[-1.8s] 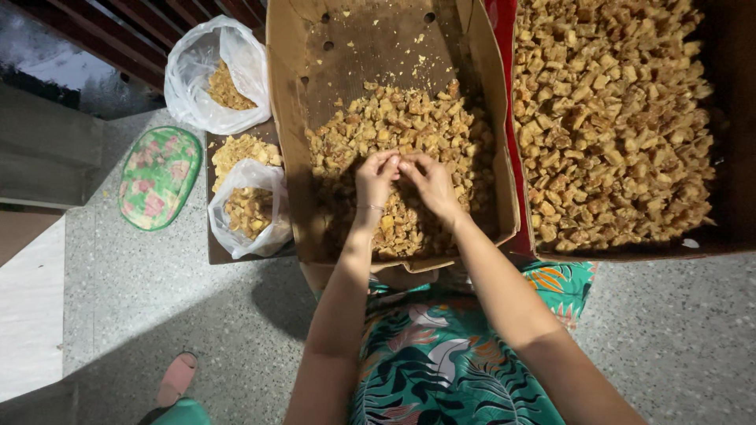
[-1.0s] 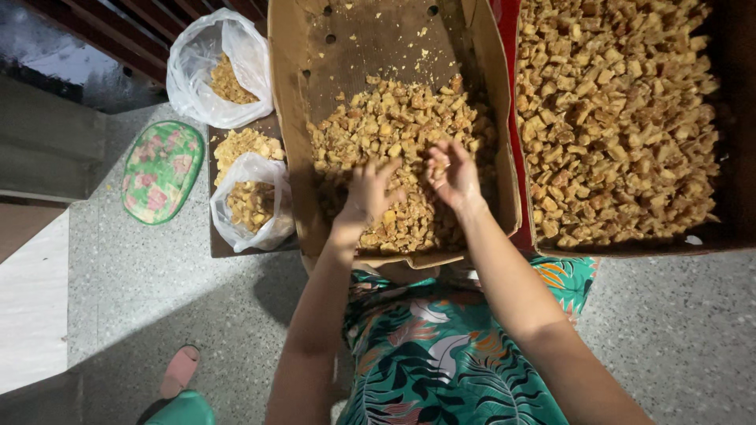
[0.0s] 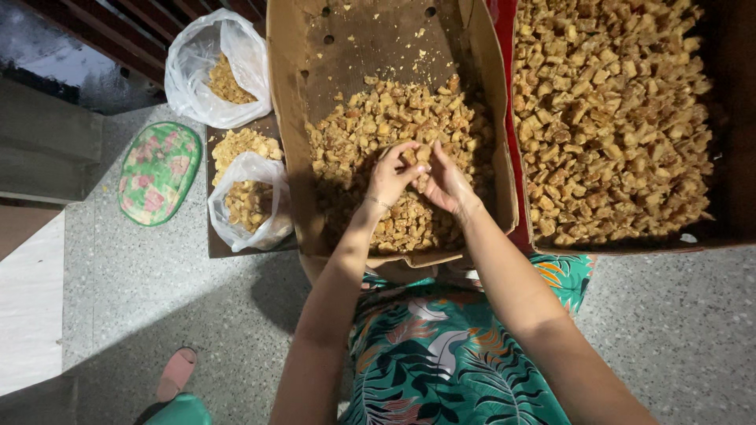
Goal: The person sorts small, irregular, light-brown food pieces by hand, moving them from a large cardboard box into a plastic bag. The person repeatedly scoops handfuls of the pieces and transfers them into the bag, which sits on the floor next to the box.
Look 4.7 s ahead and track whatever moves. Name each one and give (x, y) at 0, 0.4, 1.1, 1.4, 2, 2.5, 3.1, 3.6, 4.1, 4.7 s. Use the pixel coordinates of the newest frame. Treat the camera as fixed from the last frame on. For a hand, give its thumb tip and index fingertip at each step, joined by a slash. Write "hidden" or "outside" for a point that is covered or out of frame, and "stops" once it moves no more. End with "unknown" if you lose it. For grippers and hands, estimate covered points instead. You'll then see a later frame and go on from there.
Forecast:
handful of light-brown food pieces: (418, 162) (423, 159) (434, 157) (433, 155) (435, 155) (434, 158) (435, 166) (437, 169) (422, 165) (428, 169)
left hand: (421, 168)/(415, 144) (413, 158)/(411, 138) (243, 203)/(238, 203) (273, 192)/(247, 177) (430, 174)/(431, 168) (241, 196)/(233, 194) (421, 170)/(429, 147) (429, 172)/(429, 164) (416, 162)/(418, 152) (412, 152)/(422, 139)
right hand: (439, 141)/(415, 147) (444, 142)/(416, 147) (452, 140)/(425, 130) (457, 136)/(423, 132) (453, 144)/(424, 131) (451, 135)/(428, 132) (471, 132)/(417, 133) (464, 136)/(419, 137) (436, 146)/(422, 150) (450, 136)/(419, 142)

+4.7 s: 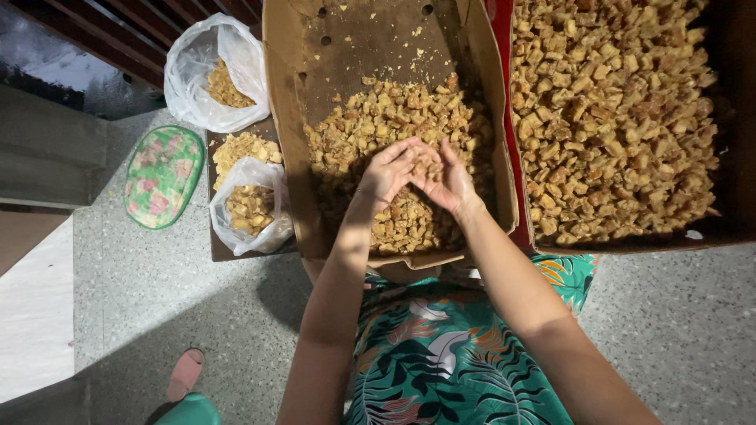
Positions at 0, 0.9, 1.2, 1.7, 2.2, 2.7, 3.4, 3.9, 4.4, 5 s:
handful of light-brown food pieces: (425, 169) (454, 161) (453, 161) (439, 164) (434, 164) (436, 164) (425, 163) (416, 168) (423, 173) (435, 167)
left hand: (408, 152)/(419, 139) (370, 110)/(372, 97) (429, 148)/(414, 118) (413, 168)/(411, 141) (394, 148)/(404, 140) (396, 150)/(406, 143) (399, 152)/(405, 139) (402, 159)/(408, 149) (403, 153)/(401, 139) (421, 150)/(430, 136)
right hand: (446, 135)/(415, 142) (471, 139)/(456, 141) (476, 140)/(459, 140) (456, 138)/(440, 140) (451, 137)/(425, 141) (445, 149)/(435, 136) (438, 141)/(422, 139) (423, 156)/(413, 152) (416, 157)/(414, 156) (454, 137)/(430, 139)

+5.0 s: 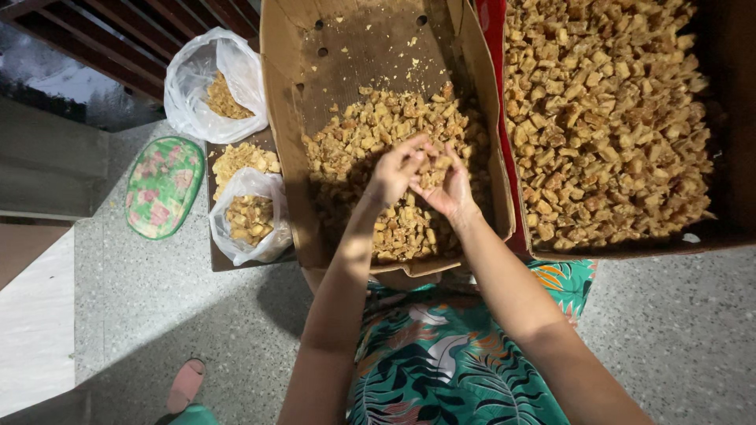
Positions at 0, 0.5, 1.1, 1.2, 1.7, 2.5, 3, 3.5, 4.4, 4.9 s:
handful of light-brown food pieces: (432, 171) (509, 119) hidden hidden hidden hidden hidden hidden hidden hidden
handful of light-brown food pieces: hidden hidden (391, 183) (391, 172) (402, 172) (410, 172) (424, 174) (410, 176) (446, 163) hidden
left hand: (417, 156)/(426, 141) (418, 215)/(403, 168) (389, 189)/(400, 174) (398, 181)/(395, 161) (403, 170)/(404, 145) (380, 137)/(397, 131) (364, 131)/(388, 123) (405, 157)/(400, 143) (411, 179)/(412, 161) (416, 202)/(419, 188)
right hand: (450, 141)/(426, 143) (535, 96)/(525, 99) (514, 106)/(512, 107) (462, 124)/(457, 130) (439, 145)/(411, 148) (434, 149)/(408, 157) (437, 148)/(421, 156) (412, 163)/(407, 161) (462, 137)/(451, 132) (624, 84)/(646, 70)

